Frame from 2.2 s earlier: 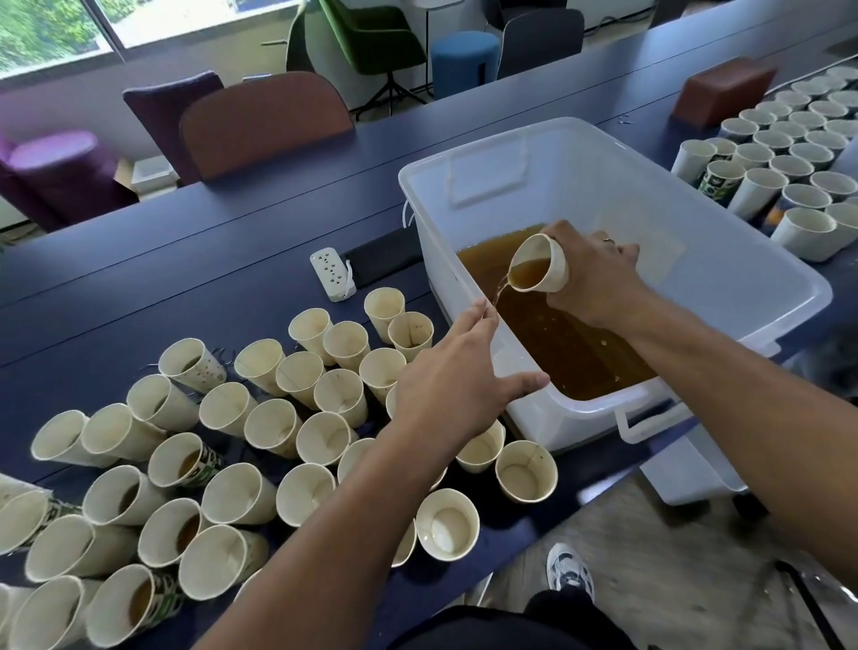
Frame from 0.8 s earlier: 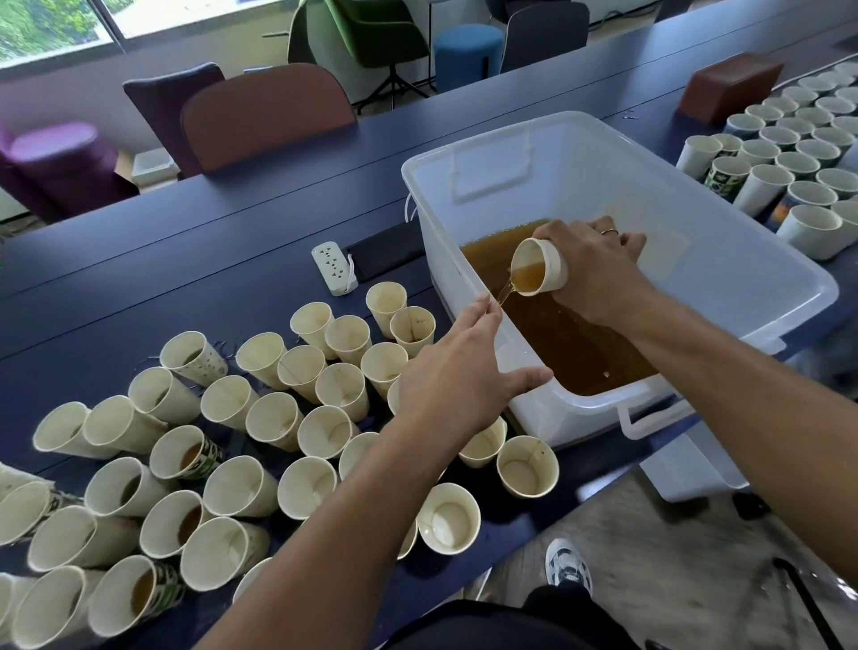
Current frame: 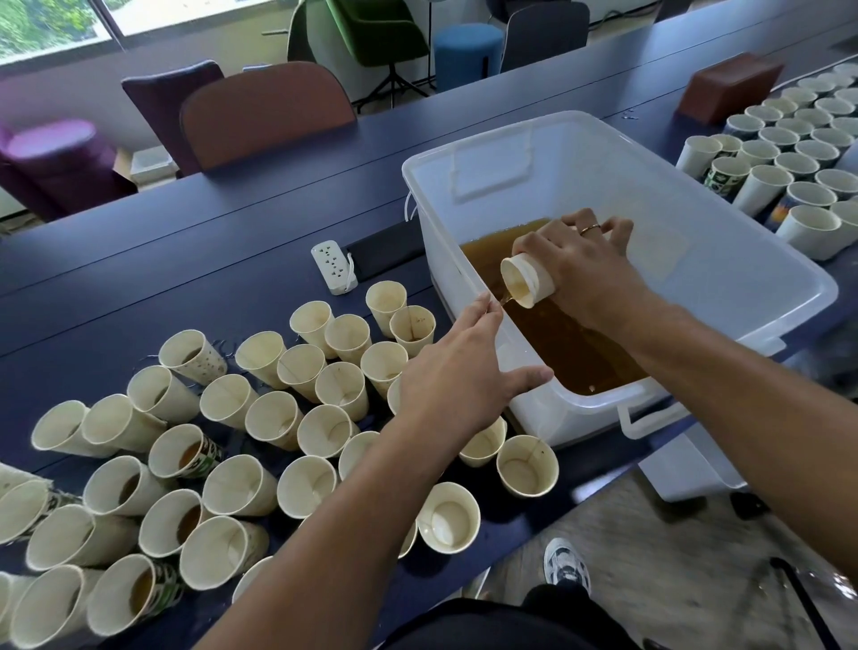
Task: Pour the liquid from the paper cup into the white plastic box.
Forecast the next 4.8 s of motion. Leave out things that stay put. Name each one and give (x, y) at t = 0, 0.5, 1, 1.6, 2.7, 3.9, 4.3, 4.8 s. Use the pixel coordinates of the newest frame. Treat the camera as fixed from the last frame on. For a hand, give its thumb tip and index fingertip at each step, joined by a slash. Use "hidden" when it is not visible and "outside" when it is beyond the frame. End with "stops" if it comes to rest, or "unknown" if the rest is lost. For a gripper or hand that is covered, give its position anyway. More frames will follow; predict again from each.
plain white paper cup: (527, 279) (525, 277) (526, 288) (531, 233) outside (180, 624) stops
speckled paper cup: (173, 524) (173, 524) (173, 524) (173, 524) (173, 524) (137, 517) (105, 477) (232, 342)
left hand: (553, 366)/(498, 287) (551, 367)/(500, 287) (553, 367)/(498, 286) (516, 351)/(482, 291) outside (118, 600)/(90, 580) (194, 488)/(134, 484) (294, 383)/(254, 369)
right hand: (554, 292)/(524, 245) (561, 287)/(523, 245) (564, 286)/(528, 248) (531, 268)/(548, 207) (143, 506)/(150, 507) (137, 474)/(168, 477) (115, 416)/(155, 422) (231, 380)/(241, 314)

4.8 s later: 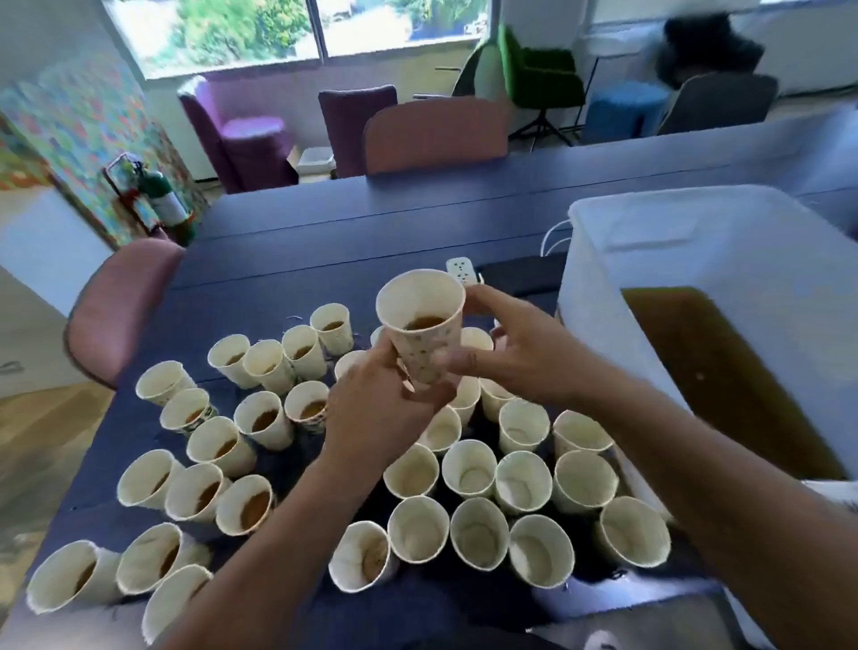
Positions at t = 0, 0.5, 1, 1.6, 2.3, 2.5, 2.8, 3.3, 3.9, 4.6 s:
speckled paper cup: (422, 324) (637, 274) (761, 257) (751, 299) (729, 314) (727, 315) (725, 314) (723, 315) (722, 315) (707, 318)
left hand: (455, 374)/(417, 352) (622, 353)/(587, 323) (698, 407)/(671, 341) (703, 412)/(657, 335) stops
right hand: (427, 355)/(432, 302) (584, 317)/(606, 263) (707, 293)/(752, 242) (725, 329)/(767, 294) (727, 340)/(749, 301) (721, 336)/(748, 299) (723, 336)/(745, 297) (722, 336)/(744, 297) (727, 330)/(745, 292) (732, 343)/(725, 289)

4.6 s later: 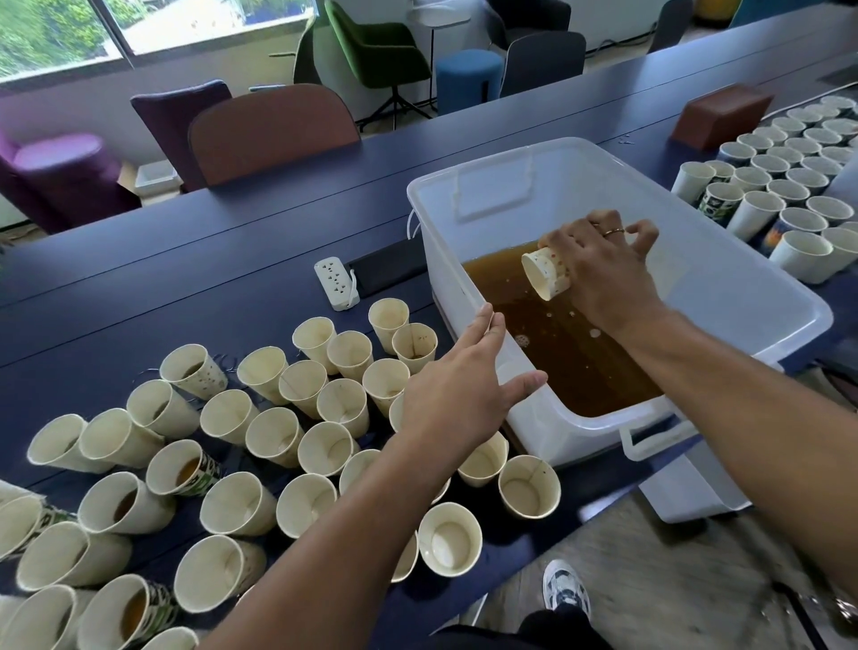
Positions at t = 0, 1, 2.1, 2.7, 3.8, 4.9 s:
speckled paper cup: (547, 272) (551, 246) (139, 502) (148, 522) (171, 531) (171, 531)
plain white paper cup: hidden hidden outside outside outside (477, 241)
left hand: (545, 371)/(502, 302) (545, 368)/(501, 302) (174, 543)/(98, 519) outside outside (424, 338)/(424, 319)
right hand: (572, 289)/(554, 242) (544, 278)/(568, 233) (123, 449)/(136, 483) (143, 489)/(157, 508) (121, 616)/(43, 592) (448, 297)/(469, 209)

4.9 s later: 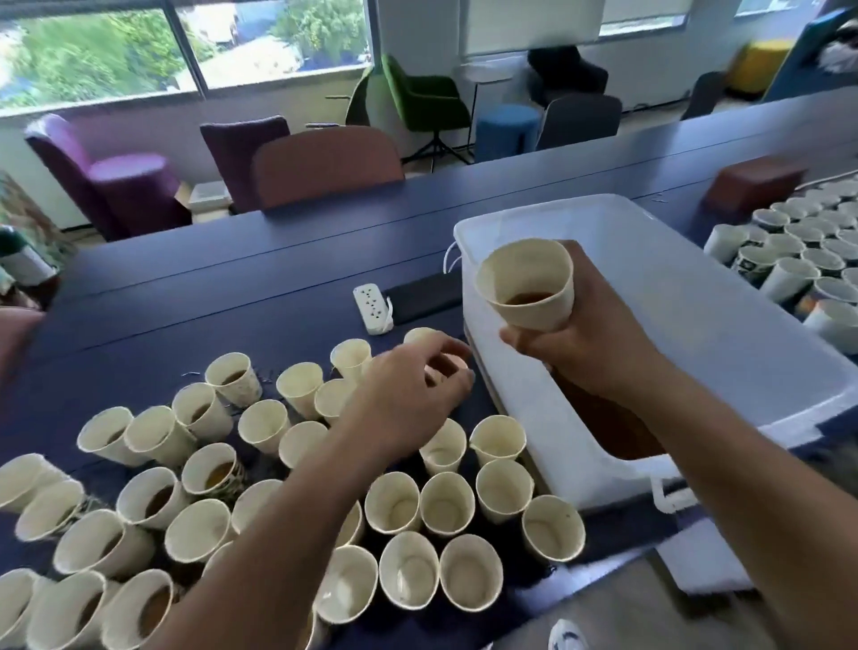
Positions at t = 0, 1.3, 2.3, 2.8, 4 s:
plain white paper cup: (528, 284) (582, 300) (578, 312) (575, 315) (570, 315)
left hand: (472, 368)/(471, 350) (586, 419)/(532, 328) stops
right hand: (498, 333)/(525, 255) (591, 327)/(593, 279) (589, 333)/(586, 291) (586, 328)/(581, 292) (587, 334)/(572, 288)

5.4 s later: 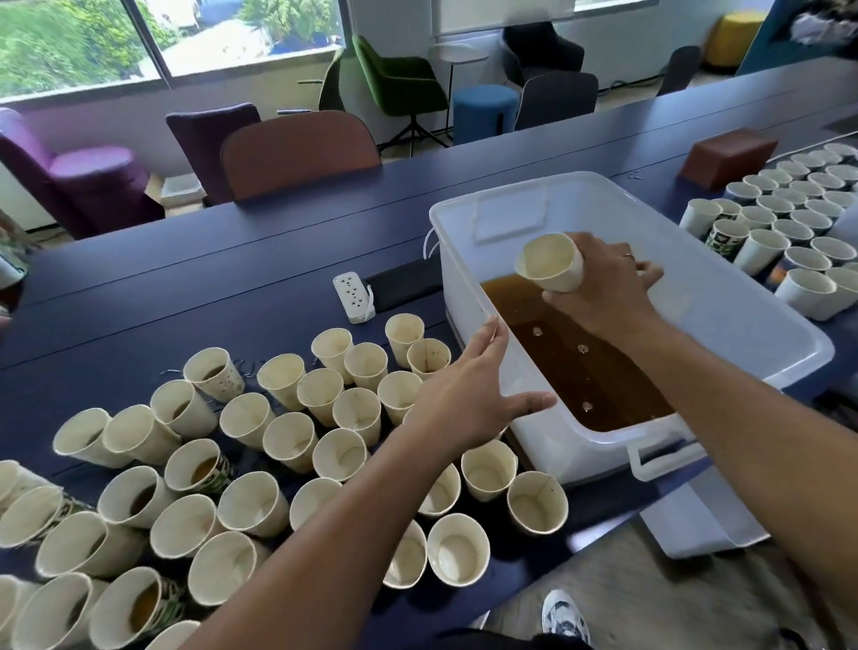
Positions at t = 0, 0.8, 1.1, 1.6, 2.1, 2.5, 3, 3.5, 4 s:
plain white paper cup: (551, 263) (252, 444) (206, 488) (230, 429) (236, 463) stops
green patterned paper cup: (197, 468) (197, 468) (197, 468) (197, 468) (197, 468) (197, 468) (196, 463) (170, 413) (276, 343)
left hand: (553, 396)/(503, 313) (283, 479)/(218, 449) (223, 538)/(157, 503) (127, 599)/(107, 571) (126, 545)/(118, 523) (171, 461)/(180, 445) (147, 459)/(154, 450) (114, 403)/(120, 395) (219, 313)/(230, 304)
right hand: (548, 290)/(563, 242) (250, 402)/(224, 410) (211, 439)/(210, 456) (244, 398)/(247, 399) (232, 430)/(250, 418) (260, 432)/(264, 420) (291, 445)/(286, 435) (283, 432)/(275, 426) (256, 399)/(289, 314)

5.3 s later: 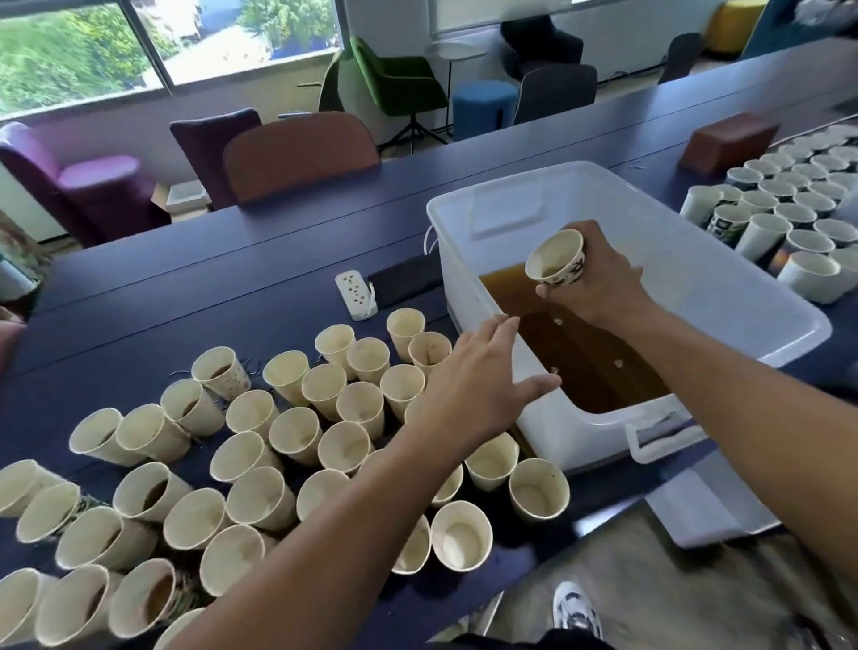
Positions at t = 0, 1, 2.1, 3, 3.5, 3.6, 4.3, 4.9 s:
green patterned paper cup: (556, 259) (554, 280) (547, 287) (537, 297) (535, 307) (535, 301) (539, 267) (334, 402)
left hand: (560, 374)/(516, 310) (562, 383)/(512, 313) (562, 382)/(512, 312) (561, 382)/(511, 313) (560, 383)/(510, 314) (559, 383)/(510, 314) (550, 372)/(511, 319) (364, 442)/(327, 411)
right hand: (540, 286)/(565, 239) (545, 308)/(561, 262) (542, 308)/(551, 262) (550, 309)/(534, 270) (552, 313)/(528, 280) (551, 310)/(531, 273) (517, 296)/(556, 248) (320, 409)/(330, 358)

